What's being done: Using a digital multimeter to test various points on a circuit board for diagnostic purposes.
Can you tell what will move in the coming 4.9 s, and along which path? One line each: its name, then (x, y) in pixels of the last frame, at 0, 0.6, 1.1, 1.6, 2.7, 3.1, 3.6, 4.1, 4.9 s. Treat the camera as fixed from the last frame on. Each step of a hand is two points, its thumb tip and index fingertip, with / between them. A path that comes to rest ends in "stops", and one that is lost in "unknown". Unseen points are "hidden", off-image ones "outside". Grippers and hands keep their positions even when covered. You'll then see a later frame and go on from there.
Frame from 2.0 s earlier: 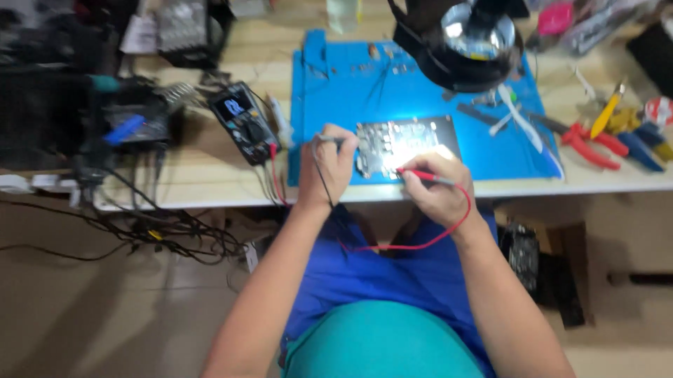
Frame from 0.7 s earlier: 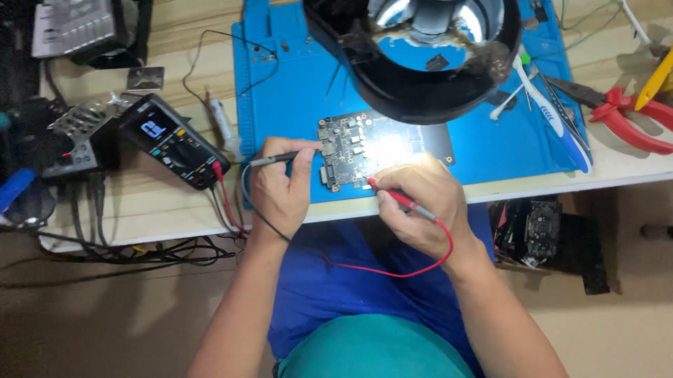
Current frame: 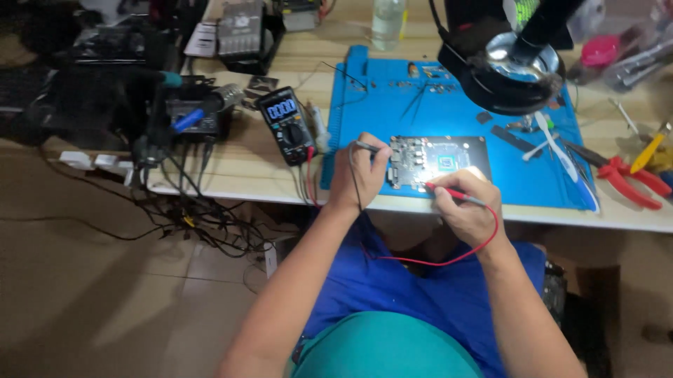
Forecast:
red multimeter probe: (455, 194) (457, 197) (481, 202) (482, 204) (476, 207) (477, 206) (476, 204) (471, 207) (472, 211)
right hand: (435, 187)/(433, 184) (438, 190)/(435, 184) (460, 192)/(458, 188) (460, 194)/(463, 192) (457, 198)/(458, 197) (455, 197)/(457, 195) stops

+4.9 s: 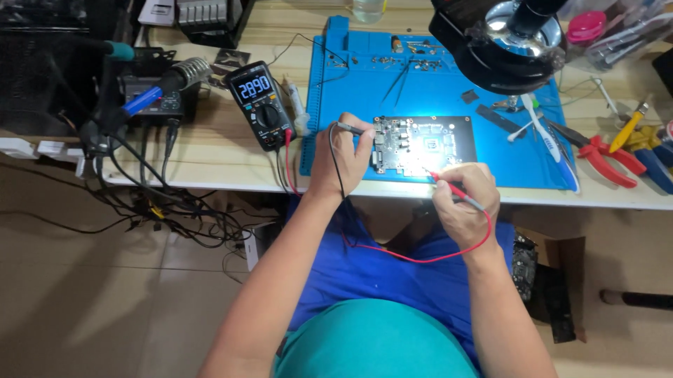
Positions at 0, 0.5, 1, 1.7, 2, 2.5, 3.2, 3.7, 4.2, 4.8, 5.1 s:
red multimeter probe: (457, 192) (455, 196) (505, 183) (510, 165) (500, 174) (498, 182) stops
right hand: (440, 182)/(439, 180) (438, 183)/(437, 180) (484, 175)/(490, 162) (496, 156)/(493, 156) (483, 164)/(484, 167) (483, 171)/(485, 175) (487, 168)/(482, 169) (471, 167)/(475, 170) stops

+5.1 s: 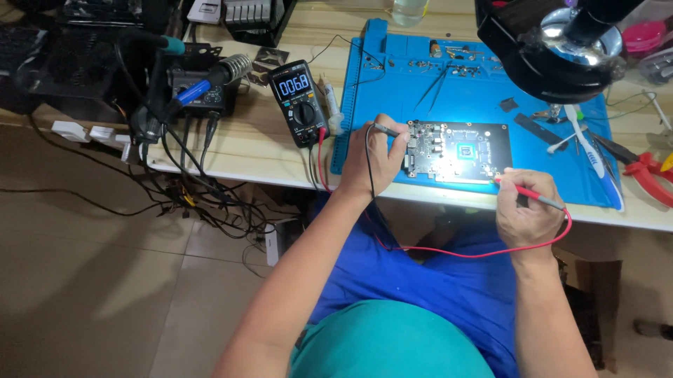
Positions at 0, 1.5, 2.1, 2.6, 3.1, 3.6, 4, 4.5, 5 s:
red multimeter probe: (528, 193) (515, 196) (541, 184) (541, 192) (530, 193) stops
left hand: (404, 137)/(401, 133) (399, 133)/(404, 118) (406, 132)/(403, 126) (407, 134)/(404, 132) stops
right hand: (509, 176)/(507, 180) (509, 177)/(502, 167) (518, 175)/(517, 163) (517, 178)/(517, 177) (507, 179)/(509, 181) stops

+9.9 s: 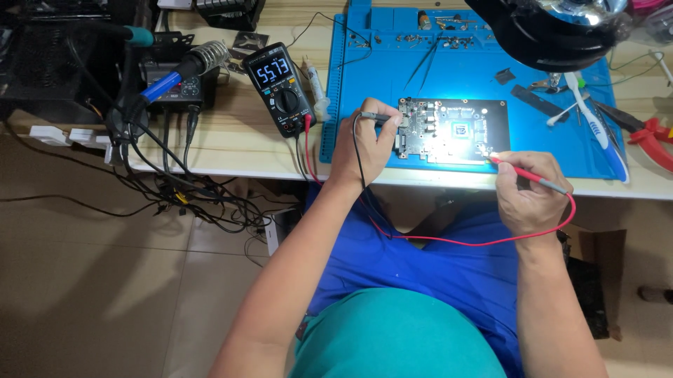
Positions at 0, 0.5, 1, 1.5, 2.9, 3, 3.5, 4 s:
black multimeter probe: (376, 116) (376, 116) (376, 116) (376, 115) (376, 115) (376, 115) (370, 124) (404, 142)
left hand: (397, 118)/(393, 116) (397, 117)/(393, 115) (397, 118)/(393, 116) (397, 117)/(393, 115) (397, 117)/(393, 114) (397, 116)/(393, 114) (384, 109)/(391, 111) (402, 150)/(391, 127)
right hand: (507, 160)/(500, 156) (508, 160)/(501, 157) (507, 160)/(500, 157) (507, 160)/(501, 156) (506, 160)/(501, 157) (507, 159)/(500, 156) (514, 153)/(512, 143) (500, 156)/(497, 145)

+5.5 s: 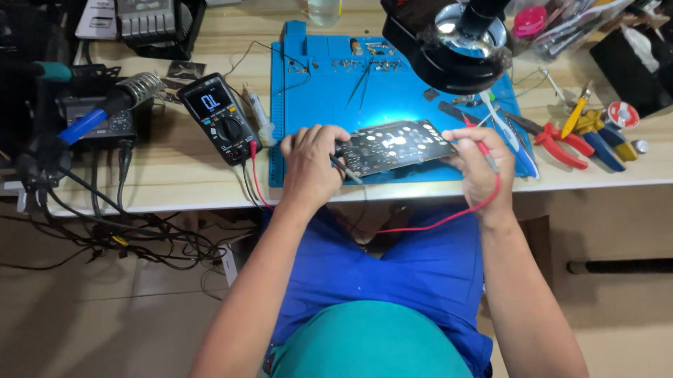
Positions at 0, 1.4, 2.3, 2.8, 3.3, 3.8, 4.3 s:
red multimeter probe: (481, 146) (449, 171) (416, 189) (409, 190) stops
black multimeter probe: (345, 169) (304, 142) (311, 139) stops
left hand: (340, 166)/(343, 142) (337, 136)/(327, 137) stops
right hand: (463, 138)/(456, 131) (434, 160)/(438, 143) (393, 179)/(395, 172) stops

